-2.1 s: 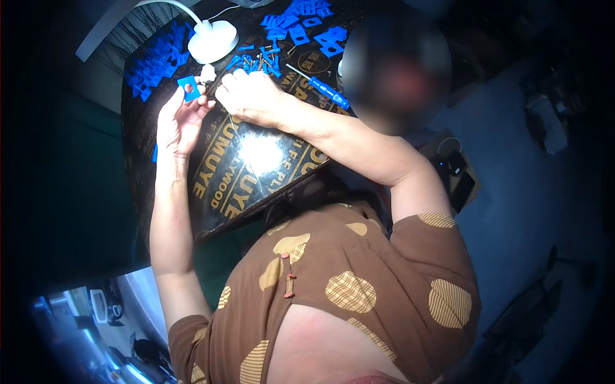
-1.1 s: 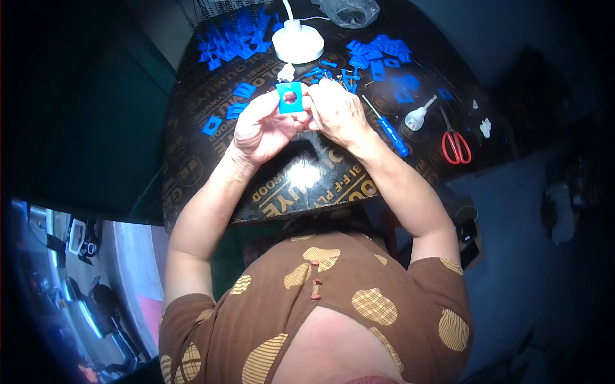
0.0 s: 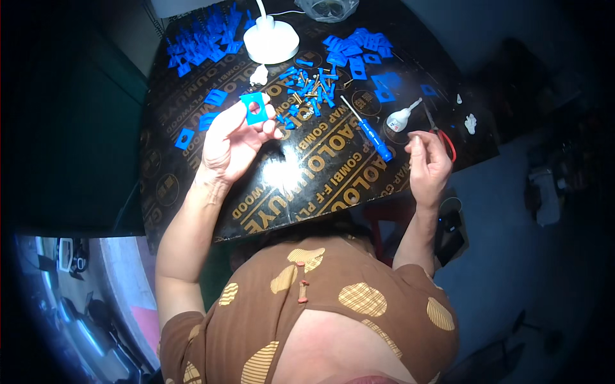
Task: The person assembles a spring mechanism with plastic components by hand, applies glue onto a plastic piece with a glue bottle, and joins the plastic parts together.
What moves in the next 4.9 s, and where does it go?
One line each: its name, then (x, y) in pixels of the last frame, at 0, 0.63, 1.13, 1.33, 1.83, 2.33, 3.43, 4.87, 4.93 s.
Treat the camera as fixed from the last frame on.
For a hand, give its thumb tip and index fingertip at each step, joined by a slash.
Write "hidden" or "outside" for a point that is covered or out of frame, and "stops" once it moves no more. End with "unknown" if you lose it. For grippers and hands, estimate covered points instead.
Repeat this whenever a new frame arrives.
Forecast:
blue plastic plate with round hole: (255, 108) (257, 111) (262, 114) (261, 134) (267, 173) (264, 176) (264, 179) (270, 179) (270, 179)
white glue bottle: (400, 119) (400, 119) (412, 118) (396, 127) (331, 160) (327, 162) (340, 161) (341, 171) (341, 171)
left hand: (238, 106)/(263, 100) (237, 109)/(270, 102) (242, 111)/(272, 106) (238, 133)/(275, 126) (241, 172)/(275, 165) (242, 180)/(268, 168) (241, 182)/(269, 173) (247, 181)/(280, 171) (247, 180)/(280, 171)
right hand: (411, 137)/(408, 134) (400, 125)/(407, 115) (406, 119)/(412, 113) (391, 132)/(395, 121) (329, 169)/(328, 145) (324, 168)/(322, 156) (350, 163)/(344, 152) (338, 176)/(348, 158) (338, 176)/(348, 158)

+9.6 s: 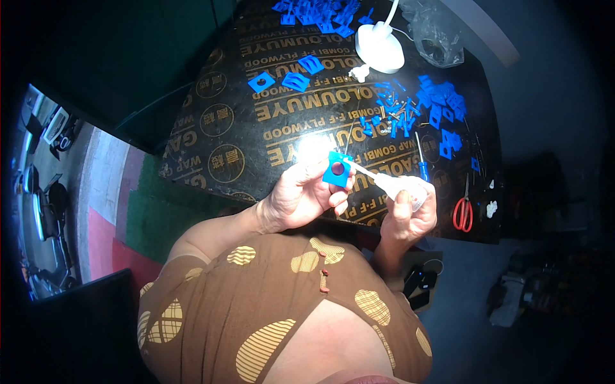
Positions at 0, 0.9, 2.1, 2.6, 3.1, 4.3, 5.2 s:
blue plastic plate with round hole: (337, 169) (337, 170) (336, 167) (334, 167) (333, 167) stops
white glue bottle: (401, 190) (394, 188) (387, 198) (398, 200) (397, 202) (452, 194) (450, 180)
left hand: (316, 157)/(348, 168) (317, 159)/(342, 168) (315, 156)/(347, 166) (314, 157)/(343, 164) (312, 157)/(339, 165) (307, 151)/(330, 165) (309, 154)/(337, 166)
right hand: (395, 192)/(405, 182) (387, 191)/(400, 180) (382, 201)/(391, 189) (393, 204)/(401, 191) (395, 203)/(404, 191) (449, 201)/(454, 183) (441, 181)/(448, 177)

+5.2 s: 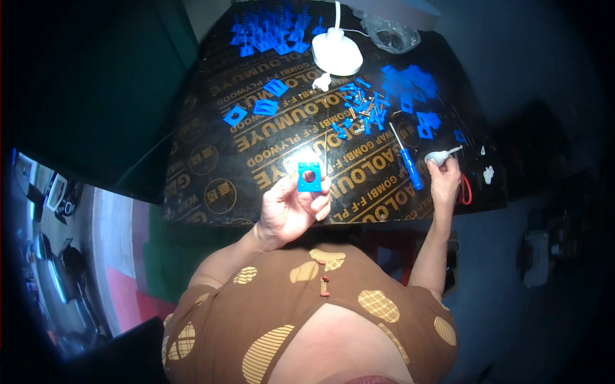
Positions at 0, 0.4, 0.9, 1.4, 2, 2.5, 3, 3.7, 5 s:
blue plastic plate with round hole: (309, 177) (313, 177) (313, 176) (315, 177) (312, 172) (317, 156) (334, 175) (340, 178) (346, 183)
blue plastic slotted base piece: (265, 108) (265, 108) (265, 108) (262, 105) (303, 108) (334, 167) (349, 174) (351, 176) (354, 182)
left hand: (289, 171)/(316, 175) (292, 172)/(321, 172) (293, 171)/(323, 173) (293, 171)/(326, 174) (291, 167)/(322, 168) (311, 170)/(317, 157) (333, 190)/(332, 166) (341, 195)/(338, 163) (346, 203)/(347, 167)
right hand: (429, 162)/(436, 157) (454, 180)/(462, 172) (315, 116)/(310, 108) (268, 109)/(273, 97) (309, 108)/(317, 107) (337, 171)/(333, 160) (349, 186)/(339, 166) (350, 190)/(340, 167) (357, 200)/(346, 168)

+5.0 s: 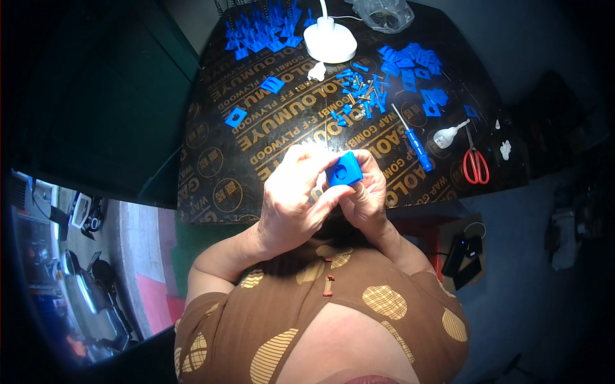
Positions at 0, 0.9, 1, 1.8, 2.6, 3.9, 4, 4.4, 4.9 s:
blue plastic plate with round hole: (343, 171) (346, 172) (346, 172) (357, 163) (356, 158) (335, 129) (333, 122) (335, 105) (328, 117)
blue plastic slotted base piece: (348, 169) (348, 170) (349, 170) (359, 167) (358, 163) (338, 139) (336, 131) (337, 112) (329, 121)
left hand: (345, 192)/(339, 154) (348, 191)/(344, 155) (348, 191)/(344, 154) (344, 198)/(326, 148) (347, 186)/(337, 154) (325, 154)/(321, 131) (327, 146)/(319, 121) (325, 125)/(317, 97) (320, 137)/(312, 109)
right hand: (356, 187)/(345, 156) (358, 187)/(347, 155) (359, 187)/(347, 155) (375, 178)/(349, 153) (374, 166)/(341, 154) (352, 141)/(337, 125) (360, 121)/(342, 114) (363, 88)/(347, 101) (361, 106)/(342, 100)

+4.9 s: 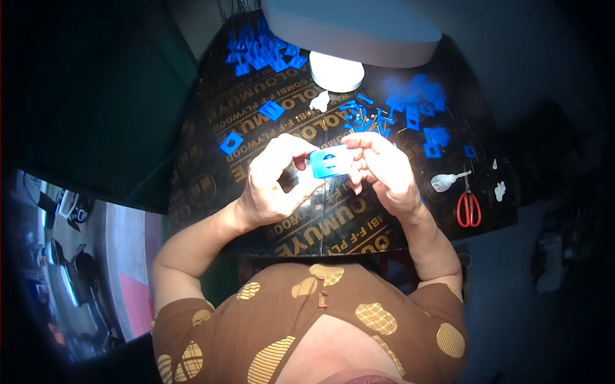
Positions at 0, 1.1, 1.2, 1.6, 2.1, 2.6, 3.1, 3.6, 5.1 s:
blue plastic plate with round hole: (330, 161) (336, 167) (336, 168) (334, 170) (335, 174) (335, 174) (334, 175) (333, 171) (326, 162)
blue plastic slotted base piece: (331, 166) (337, 174) (337, 174) (335, 174) (335, 177) (335, 176) (334, 178) (333, 173) (327, 171)
left hand: (320, 182)/(315, 153) (322, 186)/(320, 161) (321, 186)/(319, 162) (321, 190)/(319, 160) (321, 194)/(320, 164) (314, 190)/(317, 164) (314, 188)/(318, 166) (312, 178)/(316, 168) (315, 175)/(309, 175)
right hand: (366, 154)/(346, 142) (339, 186)/(334, 155) (339, 186)/(334, 153) (335, 190)/(334, 155) (335, 193)/(334, 160) (336, 192)/(336, 161) (336, 192)/(336, 163) (334, 187)/(336, 156) (340, 169)/(337, 166)

